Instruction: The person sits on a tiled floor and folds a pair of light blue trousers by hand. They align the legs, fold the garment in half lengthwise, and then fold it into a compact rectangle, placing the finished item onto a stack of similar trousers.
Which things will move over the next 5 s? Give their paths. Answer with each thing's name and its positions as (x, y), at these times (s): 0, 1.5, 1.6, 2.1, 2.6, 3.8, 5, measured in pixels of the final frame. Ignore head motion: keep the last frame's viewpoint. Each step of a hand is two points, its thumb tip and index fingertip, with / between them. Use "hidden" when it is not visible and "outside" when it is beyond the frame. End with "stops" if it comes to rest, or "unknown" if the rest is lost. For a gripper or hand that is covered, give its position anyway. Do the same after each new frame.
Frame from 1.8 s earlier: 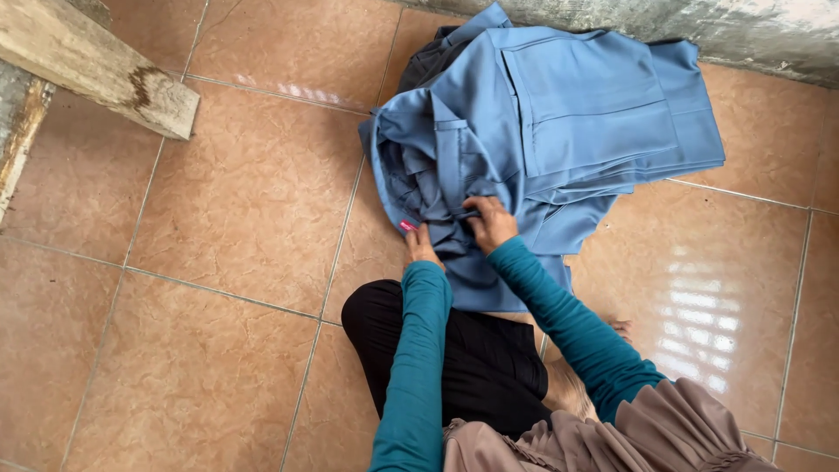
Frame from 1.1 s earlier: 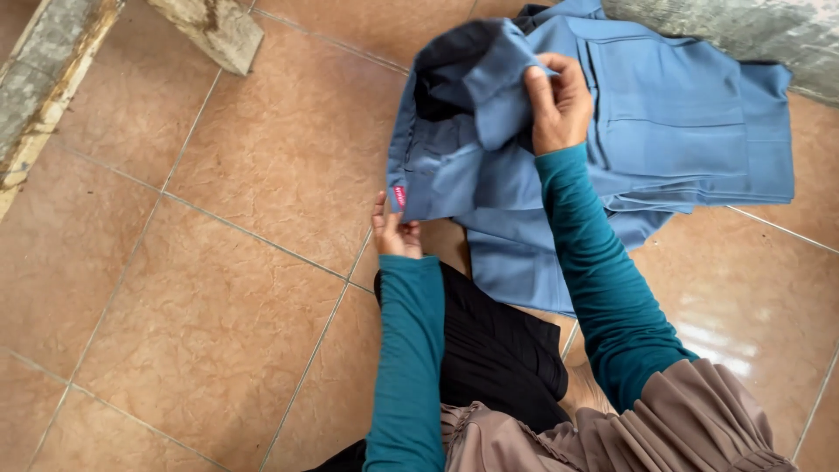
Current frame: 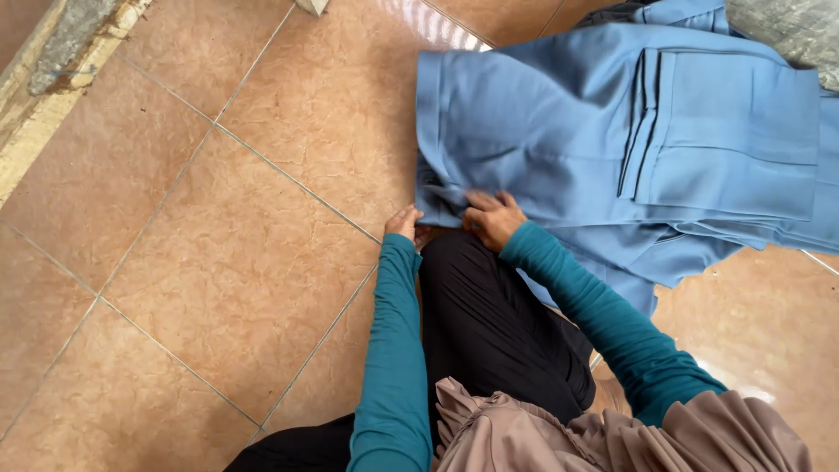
light blue trousers: (616, 138) (461, 148) (425, 161) (320, 243) (316, 247) (273, 280) (270, 283)
left hand: (424, 212)/(414, 204) (313, 270)/(293, 267) (290, 298)/(272, 298) (212, 396)/(205, 414) (312, 292)/(289, 280) (341, 306)/(327, 294) (351, 306)/(335, 291)
right hand: (467, 227)/(471, 226) (376, 244)/(366, 200) (354, 266)/(340, 223) (350, 270)/(321, 242) (360, 247)/(334, 242) (482, 123)/(471, 109) (444, 150)/(472, 137)

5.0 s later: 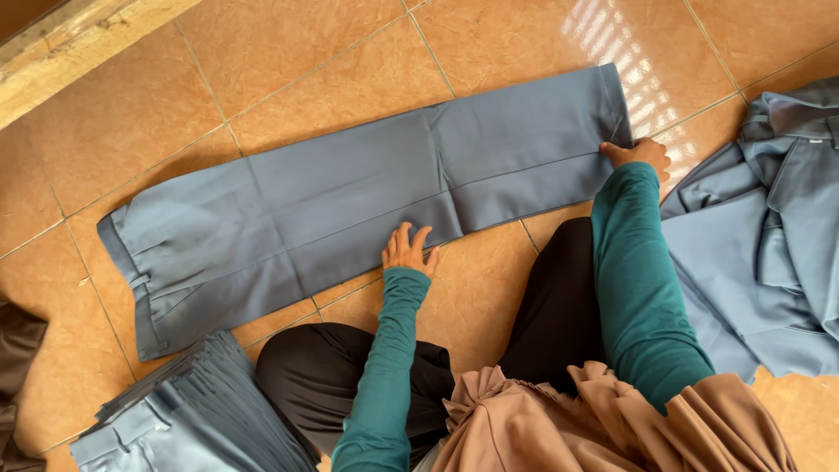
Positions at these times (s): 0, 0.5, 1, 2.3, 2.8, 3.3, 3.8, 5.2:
light blue trousers: (374, 194) (374, 192) (409, 208) (333, 225) (329, 223) (325, 221) (335, 226) (371, 222)
left hand: (435, 250)/(428, 230) (435, 253)/(442, 217) (497, 266)/(511, 228) (399, 224)/(383, 200) (401, 182)/(387, 158) (387, 193)/(355, 173) (388, 257)/(358, 238) (468, 271)/(458, 272)
right hand: (601, 148)/(632, 148) (617, 119)/(613, 106) (618, 123)/(601, 97) (423, 209)/(421, 181) (423, 173)/(425, 145) (471, 145)/(492, 115) (496, 188)/(507, 163) (403, 240)/(410, 198)

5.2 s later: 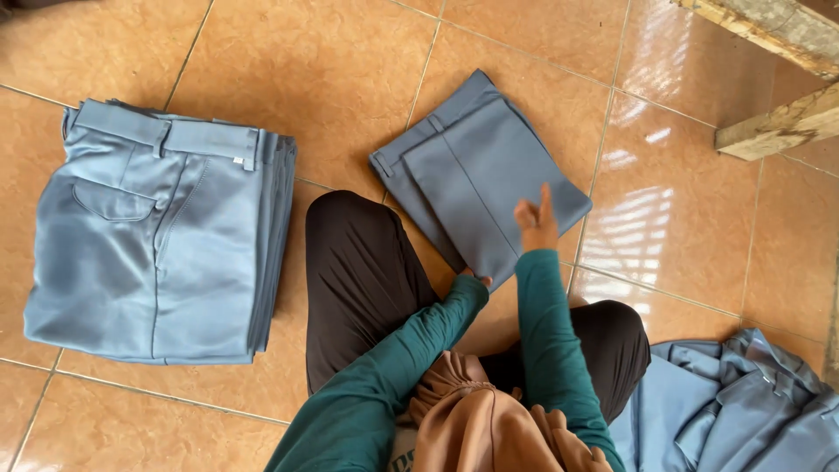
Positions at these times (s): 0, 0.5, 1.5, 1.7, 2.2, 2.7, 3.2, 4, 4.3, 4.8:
light blue trousers: (478, 177) (518, 191) (525, 184) (526, 188) (525, 190) (525, 190) (529, 193) (526, 185) (526, 185) (518, 199)
left hand: (494, 275)/(479, 271) (489, 244)/(501, 227) (510, 216)/(515, 191) (495, 201)/(496, 177) (483, 181)/(484, 155) (487, 176)/(493, 150) (488, 178)/(494, 152) (482, 179)/(487, 153) (482, 180)/(486, 153) (469, 202)/(458, 177)
right hand: (517, 207)/(548, 184) (562, 250)/(560, 217) (541, 223)/(553, 205) (504, 221)/(512, 203) (509, 194)/(526, 171) (591, 176)/(611, 170) (552, 169)/(570, 150) (549, 236)/(569, 224) stops

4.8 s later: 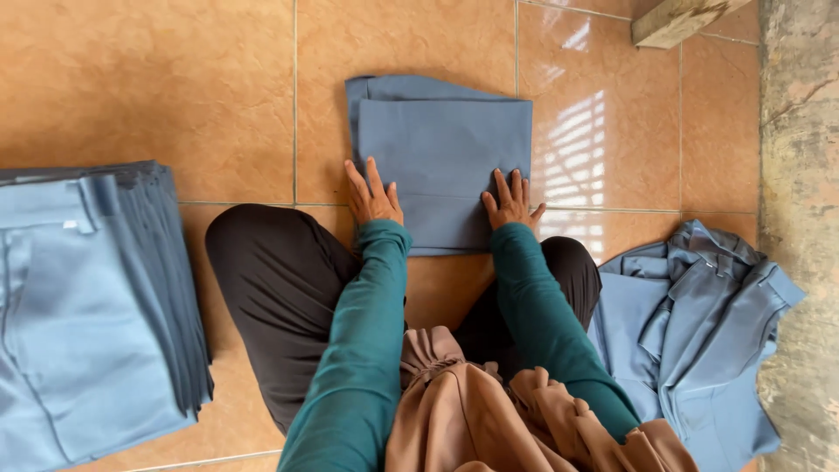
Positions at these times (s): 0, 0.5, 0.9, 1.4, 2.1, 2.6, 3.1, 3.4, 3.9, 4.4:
light blue trousers: (442, 164) (445, 174) (424, 185) (430, 171) (451, 168) (465, 168) (466, 168) (464, 164) (466, 167) (464, 173)
left hand: (390, 182)/(369, 159) (393, 203)/(351, 196) (409, 205)/(379, 198) (462, 204)/(463, 200) (371, 223)/(336, 214) (467, 213)/(467, 187) (418, 150)/(388, 123) (494, 211)/(495, 180) (410, 169)/(404, 141) (402, 174)/(365, 159)
right hand: (483, 194)/(497, 171) (460, 274)/(475, 210) (476, 245)/(451, 212) (459, 220)/(470, 208) (493, 230)/(509, 211) (480, 205)/(496, 183) (480, 205)/(497, 184) (480, 207)/(497, 184) (479, 205)/(497, 184) (512, 202)/(544, 188)

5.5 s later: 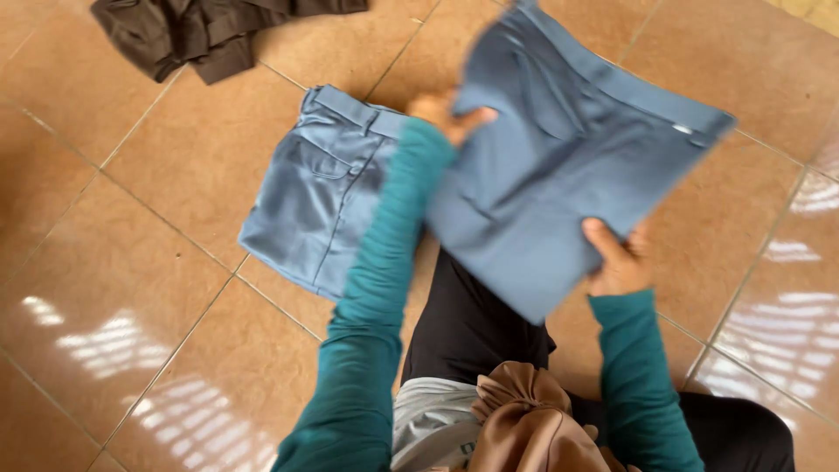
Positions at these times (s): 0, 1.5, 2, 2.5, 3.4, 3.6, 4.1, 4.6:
light blue trousers: (557, 164) (339, 184) (343, 188) (352, 195) hidden hidden hidden hidden
left hand: (492, 114)/(467, 98) (419, 181)/(401, 153) (422, 180)/(401, 151) (526, 192)/(520, 158) (790, 338)/(822, 310) outside outside (794, 439)/(743, 397)
right hand: (588, 221)/(615, 190) (432, 166)/(433, 134) (431, 166)/(434, 133) (532, 186)/(551, 160) (820, 386)/outside outside outside outside

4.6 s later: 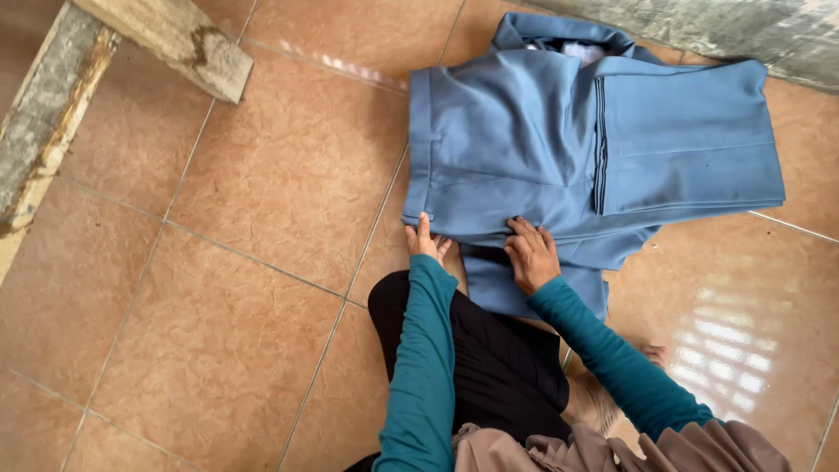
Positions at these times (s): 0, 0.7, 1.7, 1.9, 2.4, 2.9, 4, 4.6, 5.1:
light blue trousers: (590, 144) (571, 155) (354, 253) (319, 279) (271, 333) (247, 377) (252, 361) (230, 439) (233, 444)
left hand: (423, 212)/(406, 226) (418, 233)/(404, 228) (291, 421)/(264, 415) (247, 441)/outside (244, 415)/(221, 413) outside (265, 317)/(242, 308) (239, 442)/(213, 437) (229, 412)/(224, 405)
right hand: (503, 247)/(508, 247) (471, 215)/(472, 191) (384, 247)/(357, 244) (354, 278)/(331, 279) (416, 190)/(395, 181) (392, 202)/(370, 190) (313, 244)/(305, 220) (297, 367)/(275, 351) (313, 272)/(296, 263)

